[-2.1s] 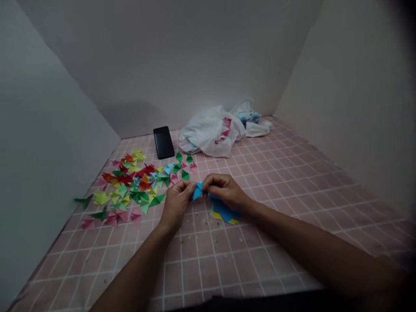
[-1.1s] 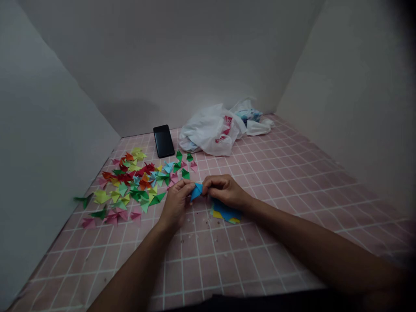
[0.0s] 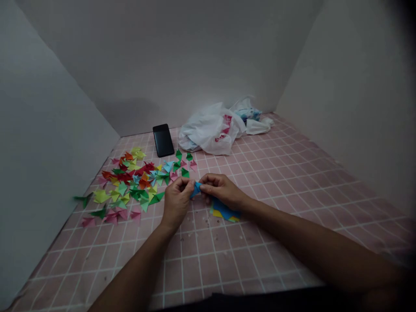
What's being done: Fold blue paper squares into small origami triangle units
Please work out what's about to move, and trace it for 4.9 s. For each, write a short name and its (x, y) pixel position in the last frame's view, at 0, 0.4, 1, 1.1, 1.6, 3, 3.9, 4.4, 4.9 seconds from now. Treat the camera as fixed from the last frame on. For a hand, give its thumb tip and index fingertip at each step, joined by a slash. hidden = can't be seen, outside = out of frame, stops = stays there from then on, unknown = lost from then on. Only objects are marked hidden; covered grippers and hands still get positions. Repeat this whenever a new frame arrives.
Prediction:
folded blue origami paper: (196, 188) (197, 190) (197, 186) (199, 186) (202, 187) (208, 196) stops
left hand: (195, 181)/(194, 186) (197, 181)/(195, 188) (195, 179)/(193, 187) (196, 180)/(193, 188) (200, 184)/(197, 186) (206, 191)/(204, 193) (206, 191)/(205, 194) (208, 188)/(205, 195) (204, 187)/(201, 193)
right hand: (198, 186)/(200, 188) (198, 187)/(203, 190) (202, 184)/(204, 184) (203, 183)/(204, 182) (202, 184)/(204, 182) (214, 192)/(214, 197) (218, 196)/(214, 203) (219, 196)/(213, 205) (214, 192)/(213, 193)

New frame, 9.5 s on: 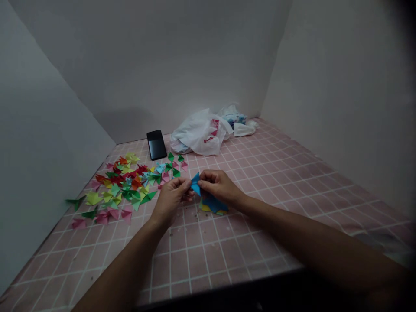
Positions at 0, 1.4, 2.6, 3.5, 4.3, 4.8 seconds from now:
folded blue origami paper: (196, 185) (197, 183) (196, 182) (196, 183) (195, 185) (201, 193)
left hand: (196, 180)/(191, 185) (195, 184)/(192, 182) (194, 182)/(191, 181) (194, 180)/(192, 183) (196, 180)/(192, 187) (201, 185)/(196, 193)
right hand: (198, 184)/(202, 188) (198, 182)/(204, 189) (198, 183)/(202, 190) (198, 182)/(205, 190) (198, 175)/(201, 188) (197, 179)/(208, 191)

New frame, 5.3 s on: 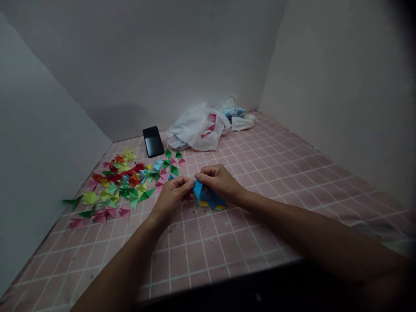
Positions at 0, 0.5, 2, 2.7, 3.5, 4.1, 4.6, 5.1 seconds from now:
folded blue origami paper: (198, 189) (197, 184) (195, 186) (189, 179) (190, 178) (196, 180) stops
left hand: (199, 181)/(194, 188) (196, 179)/(192, 186) (193, 178)/(190, 186) (191, 175)/(187, 183) (190, 176)/(189, 183) (191, 178)/(191, 183) (199, 184)/(194, 180) (192, 188)/(194, 185)
right hand: (195, 176)/(205, 187) (200, 160)/(202, 182) (193, 175)/(202, 182) (190, 182)/(195, 185) (191, 183)/(195, 185) (196, 184)/(199, 187) (201, 182)/(202, 185) (203, 183)/(200, 184)

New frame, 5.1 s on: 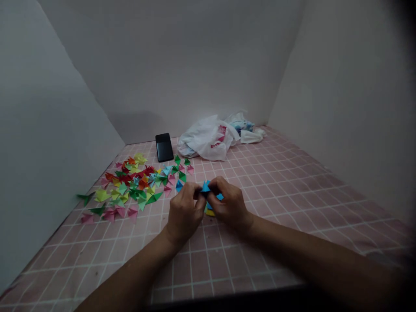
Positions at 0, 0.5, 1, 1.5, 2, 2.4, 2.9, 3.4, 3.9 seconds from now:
folded blue origami paper: (205, 188) (209, 191) (205, 192) (206, 193) (207, 191) (206, 197) (203, 193) (205, 190) (201, 178)
left hand: (201, 195)/(203, 193) (203, 198)/(203, 199) (199, 183)/(203, 185) (204, 185)/(202, 192) (206, 189)/(204, 194) (204, 187)/(201, 194) (199, 184)/(198, 189) (200, 185)/(200, 189) (198, 182)/(197, 183)
right hand: (212, 191)/(210, 192) (215, 191)/(212, 188) (209, 194)/(203, 198) (204, 200)/(201, 202) (205, 198)/(201, 198) (207, 191)/(204, 191) (211, 190)/(206, 192) (206, 185)/(207, 186) (203, 185)/(207, 180)

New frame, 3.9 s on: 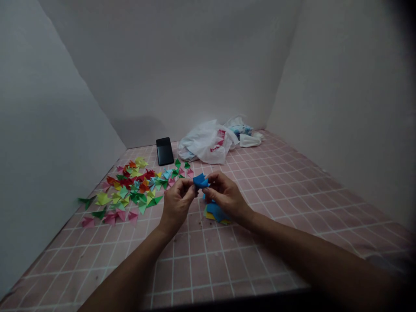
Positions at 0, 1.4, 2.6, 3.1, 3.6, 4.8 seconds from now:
left hand: (197, 186)/(196, 187) (202, 187)/(202, 193) (198, 187)/(196, 184) (199, 188)/(195, 185) (200, 189)/(197, 187) (200, 191)/(197, 184)
right hand: (203, 189)/(207, 184) (205, 183)/(209, 189) (205, 187)/(202, 186) (205, 188)/(202, 187) (204, 187)/(204, 190) (204, 190)/(207, 195)

